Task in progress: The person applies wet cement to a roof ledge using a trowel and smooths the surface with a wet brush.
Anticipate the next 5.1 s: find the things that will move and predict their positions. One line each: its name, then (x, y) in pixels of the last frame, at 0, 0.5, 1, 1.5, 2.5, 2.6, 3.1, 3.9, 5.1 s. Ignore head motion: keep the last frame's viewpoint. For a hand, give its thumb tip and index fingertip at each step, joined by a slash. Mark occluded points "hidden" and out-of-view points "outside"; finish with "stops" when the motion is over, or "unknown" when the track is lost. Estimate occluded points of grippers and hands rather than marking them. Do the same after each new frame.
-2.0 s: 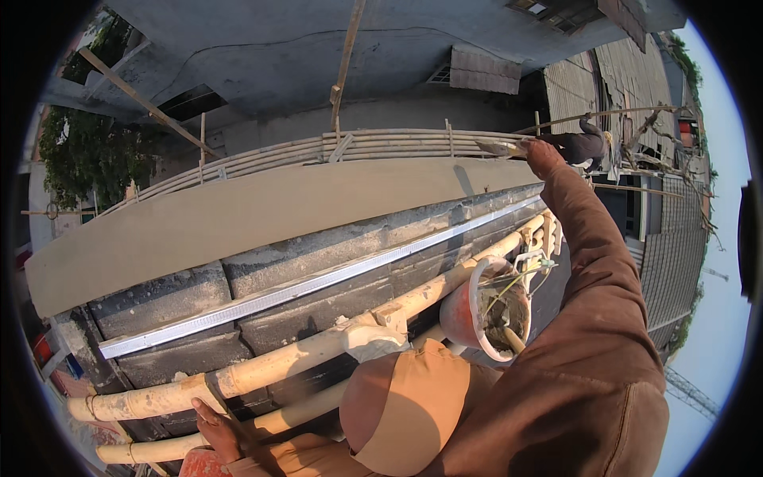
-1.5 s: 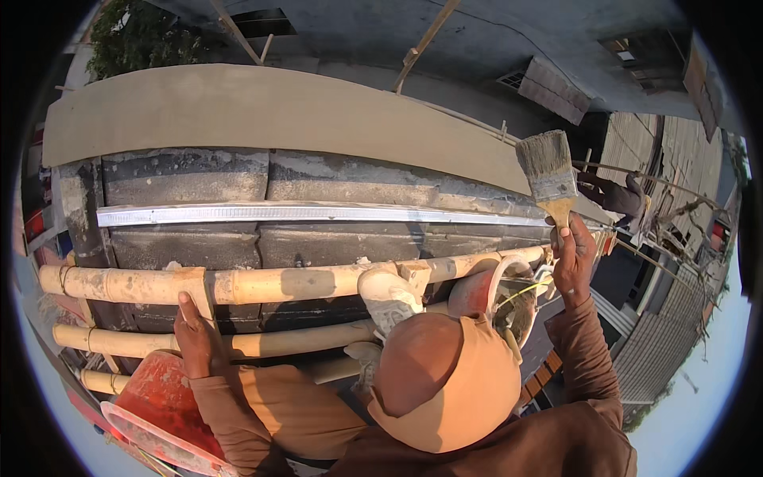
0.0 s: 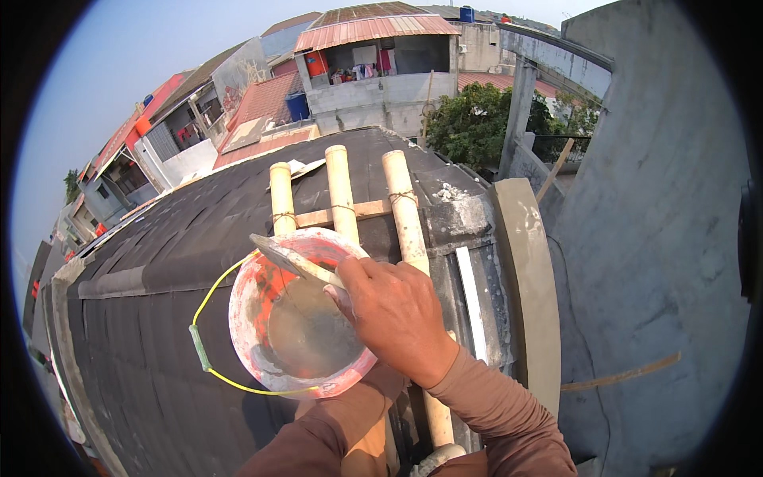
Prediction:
wide paintbrush with wooden handle: (298, 264) (300, 219) (431, 172) (544, 195) (557, 331) (558, 337) (555, 428) (561, 466) outside
right hand: (341, 293)/(354, 284) (348, 279)/(360, 257) (459, 222)/(449, 203) (553, 217)/(552, 210) (568, 353)/(564, 338) (568, 358)/(564, 344) (565, 447)/(566, 433) (568, 475)/(568, 463) outside

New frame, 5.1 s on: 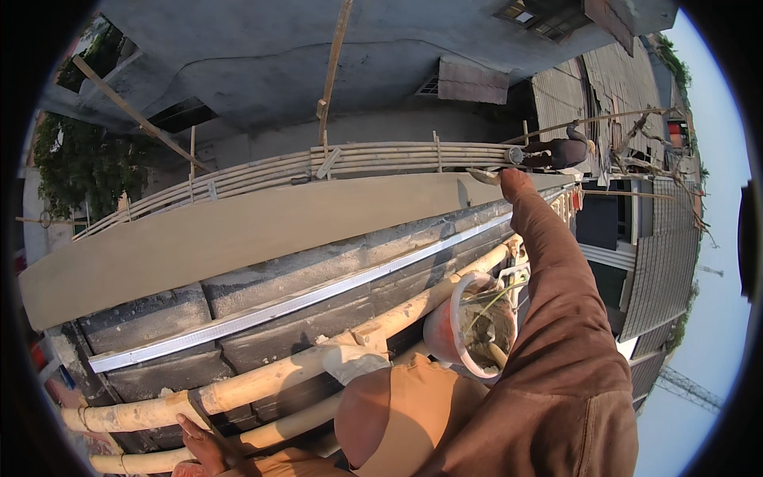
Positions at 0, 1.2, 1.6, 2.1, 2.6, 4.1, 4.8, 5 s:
wide paintbrush with wooden handle: (485, 176) (469, 203) (342, 234) (481, 198) (466, 157) (339, 152) (194, 185) (338, 170)
left hand: (177, 415)/(194, 415) (177, 412)/(191, 413) (174, 414)/(186, 414) (176, 416)/(189, 417) (172, 423)/(196, 438) (175, 416)/(195, 416) (181, 419)/(202, 431) (178, 418)/(202, 436)
right hand: (498, 184)/(495, 177) (469, 219)/(476, 213) (386, 259)/(387, 246) (494, 211)/(501, 211) (483, 183)/(480, 192) (379, 161)/(370, 147) (241, 155)/(217, 156) (383, 151)/(359, 144)

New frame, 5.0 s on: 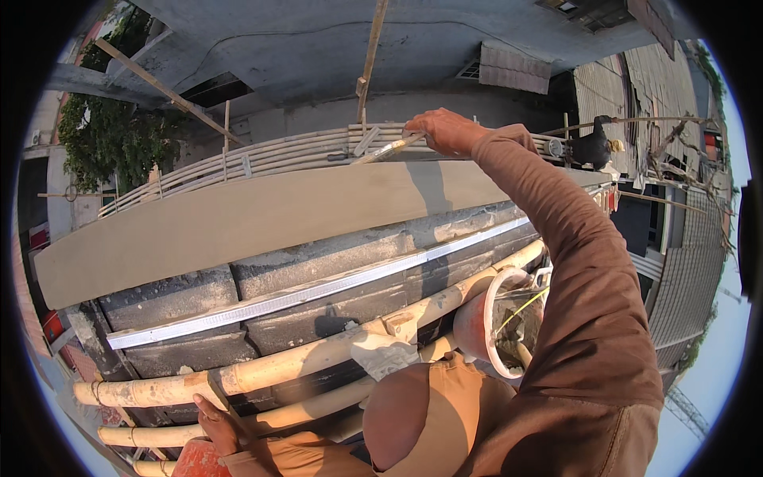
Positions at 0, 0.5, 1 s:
wide paintbrush with wooden handle: (386, 150) (352, 113) outside
left hand: (195, 392)/(218, 411) (200, 390)/(219, 388) (217, 378)/(229, 383)
right hand: (435, 134)/(410, 125) (428, 149)/(406, 123) outside

